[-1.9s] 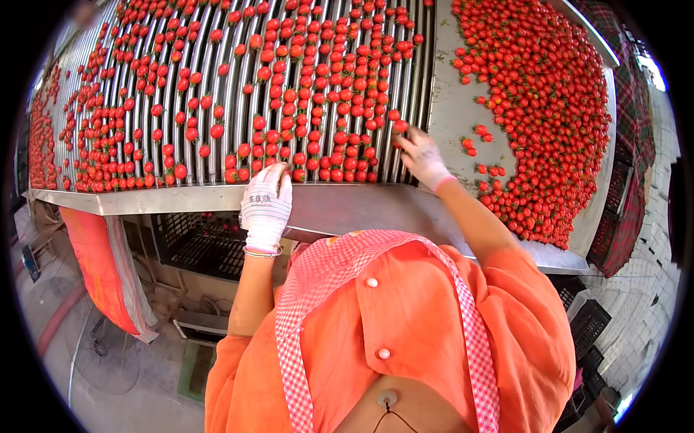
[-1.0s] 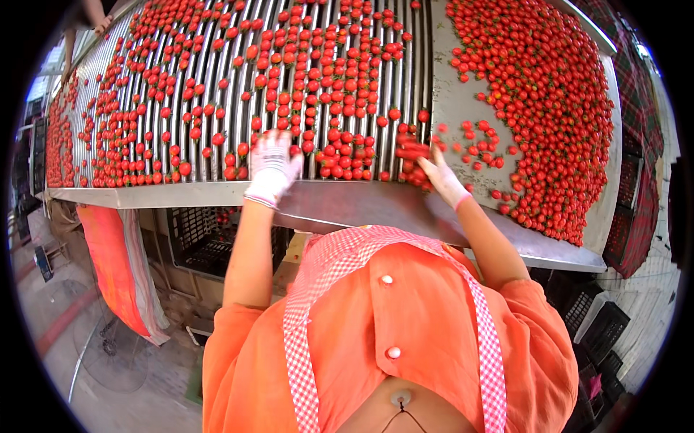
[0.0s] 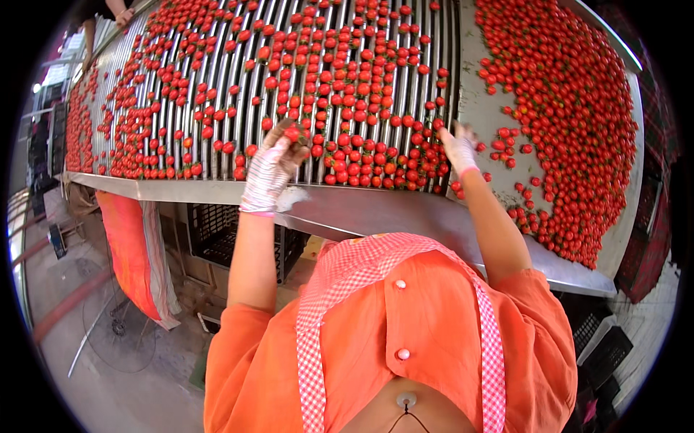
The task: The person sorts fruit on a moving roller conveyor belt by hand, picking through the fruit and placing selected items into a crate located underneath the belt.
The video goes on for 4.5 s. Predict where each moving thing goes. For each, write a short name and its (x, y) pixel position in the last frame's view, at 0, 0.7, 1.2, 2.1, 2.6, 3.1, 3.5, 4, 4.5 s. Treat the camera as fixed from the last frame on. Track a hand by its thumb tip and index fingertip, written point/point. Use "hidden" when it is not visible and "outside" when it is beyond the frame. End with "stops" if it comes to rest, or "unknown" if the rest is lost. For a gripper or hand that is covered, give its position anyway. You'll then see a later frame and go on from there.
handful of red cherry tomatoes: (293, 134) (318, 166) hidden hidden (341, 147) (384, 155) hidden hidden hidden
left hand: (286, 136)/(290, 120) (321, 162)/(321, 152) (344, 170)/(343, 153) (337, 150)/(327, 146) (337, 135)/(345, 135) (375, 150)/(386, 141) (380, 169)/(384, 168) (356, 170)/(352, 164) (361, 172)/(355, 165)
right hand: (440, 132)/(459, 124) (440, 169)/(438, 160) (444, 110)/(447, 97) (445, 108)/(437, 91) (470, 94)/(473, 78) (580, 219)/(594, 232) (549, 170)/(562, 176) (507, 117)/(509, 107) (531, 216)/(550, 214)

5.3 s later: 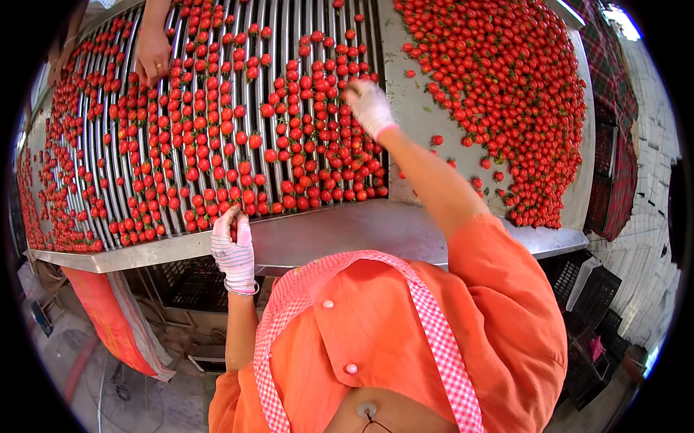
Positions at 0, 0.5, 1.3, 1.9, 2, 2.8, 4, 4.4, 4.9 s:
handful of red cherry tomatoes: hidden hidden (252, 225) (252, 247) (253, 247) (268, 240) (229, 274) hidden hidden
left hand: (242, 217)/(237, 208) (243, 213)/(238, 206) (226, 214)/(245, 207) (229, 239)/(244, 235) (229, 239)/(245, 235) (240, 233)/(259, 226) (214, 281)/(218, 266) (208, 160)/(200, 145) (226, 136)/(221, 124)
right hand: (349, 90)/(350, 87) (362, 82)/(368, 74) (375, 188)/(356, 179) (311, 78)/(305, 61) (305, 89)/(295, 71) (351, 155)/(347, 140) (335, 173)/(324, 153) (392, 154)/(388, 138) (454, 172)/(468, 158)

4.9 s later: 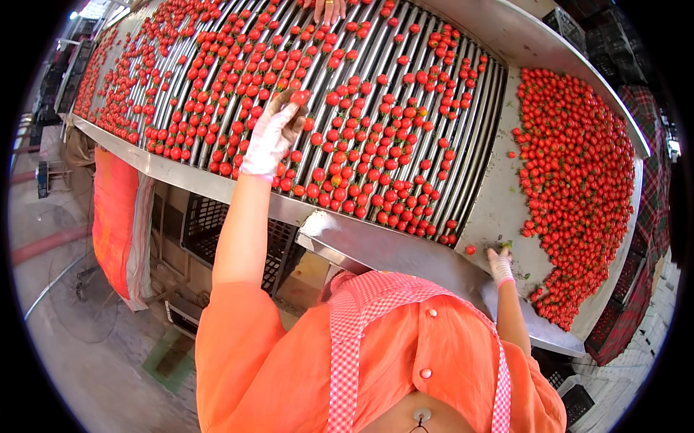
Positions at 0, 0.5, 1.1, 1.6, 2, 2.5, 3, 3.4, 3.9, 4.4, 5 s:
red cherry tomato: (299, 97) (248, 177) hidden hidden hidden hidden hidden hidden hidden hidden hidden
left hand: (290, 106)/(291, 94) (239, 181)/(252, 168) (248, 203)/(231, 195) (335, 181)/(332, 159) (342, 216)/(343, 203) (351, 214)/(353, 204) (363, 215)/(364, 206) (365, 218)/(366, 208) (374, 220)/(376, 208) (377, 224)/(380, 212) (383, 229)/(387, 217)
right hand: (485, 248)/(503, 241) (418, 222)/(418, 201) (504, 268)/(512, 272) (521, 238)/(533, 232) (546, 220)/(554, 233) (438, 175)/(443, 159) (456, 255)/(455, 245) (439, 233)/(434, 214) (459, 230)/(454, 213) (488, 142)/(495, 125) (482, 114)/(487, 101)

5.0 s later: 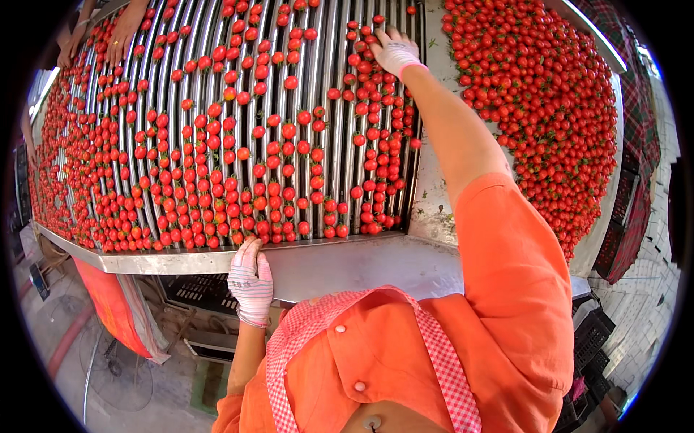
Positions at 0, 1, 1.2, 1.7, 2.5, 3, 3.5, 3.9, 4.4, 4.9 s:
handful of red cherry tomatoes: hidden hidden hidden hidden hidden (351, 192) (369, 158) (357, 183) (360, 190) (385, 181)
left hand: (259, 256)/(258, 242) (272, 252)/(272, 239) (273, 255)/(273, 241) (281, 256)/(282, 242) (323, 170)/(332, 163) (345, 179)/(356, 176) (352, 147)/(368, 144) (349, 168)/(355, 159) (355, 175)/(360, 165) (373, 158)/(392, 163)
right hand: (373, 48)/(378, 29) (466, 102)/(490, 88) (452, 51)/(478, 38) (400, 43)/(406, 37) (361, 143)/(356, 129) (408, 22)/(402, 11) (385, 131)/(376, 120) (411, 23)/(419, 6) (412, 39)/(416, 31) (406, 117)/(394, 104)

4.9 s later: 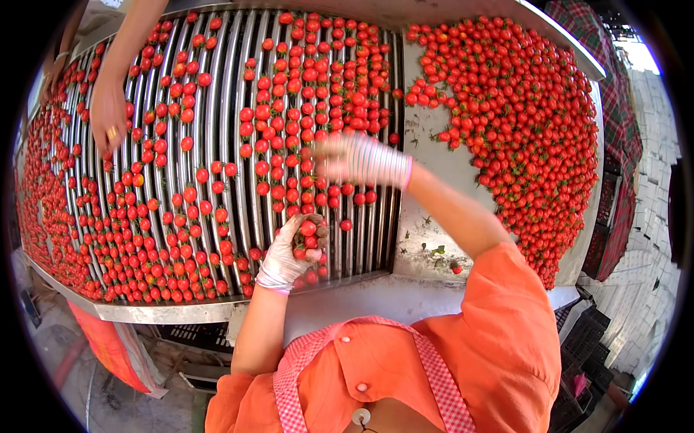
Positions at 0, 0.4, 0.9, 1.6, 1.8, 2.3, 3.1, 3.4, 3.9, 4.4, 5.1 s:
handful of red cherry tomatoes: (307, 238) (284, 265) (295, 262) (294, 237) (295, 253) (217, 304) hidden hidden hidden hidden hidden
left hand: (292, 213)/(316, 216) (268, 243)/(286, 242) (278, 243)/(297, 240) (275, 222)/(293, 209) (277, 230)/(294, 221) (198, 303)/(197, 281) (202, 323)/(198, 319) (277, 262)/(256, 238) (349, 264)/(344, 240) (303, 281)/(300, 270) (307, 282)/(304, 271)
right hand: (323, 165)/(313, 148) (336, 107)/(348, 78) (362, 250)/(358, 233) (328, 175)/(329, 165) (305, 252)/(299, 244) (328, 253)/(315, 234) (310, 250)/(302, 241) (413, 202)/(417, 184) (517, 224)/(534, 233) (455, 123)/(479, 119) (418, 225)/(421, 204)

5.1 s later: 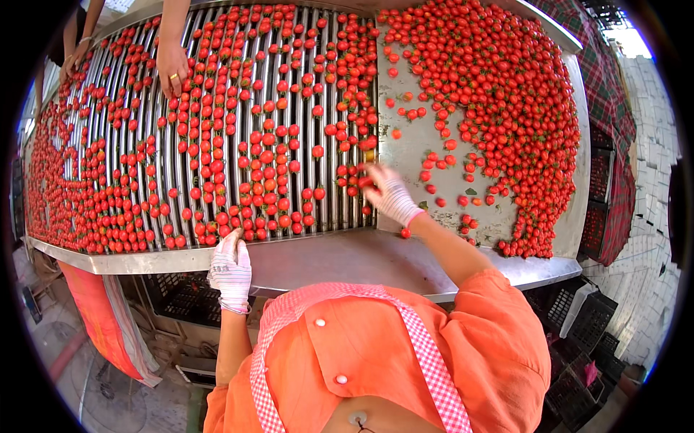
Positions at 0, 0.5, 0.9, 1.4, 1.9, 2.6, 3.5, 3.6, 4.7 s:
left hand: (240, 243)/(238, 232) (244, 250)/(242, 238) (249, 250)/(247, 237) (254, 243)/(251, 231) (262, 239)/(260, 227) (272, 237)/(269, 227) (313, 214)/(322, 215) (310, 214)/(318, 215) (289, 241)/(288, 230)
right hand: (368, 188)/(369, 165) (337, 71)/(350, 48) (337, 105)/(350, 82) (342, 231)/(328, 224) (378, 113)/(374, 101) (362, 179)/(352, 172) (337, 242)/(324, 233) (339, 236)/(326, 226) (441, 146)/(457, 133)

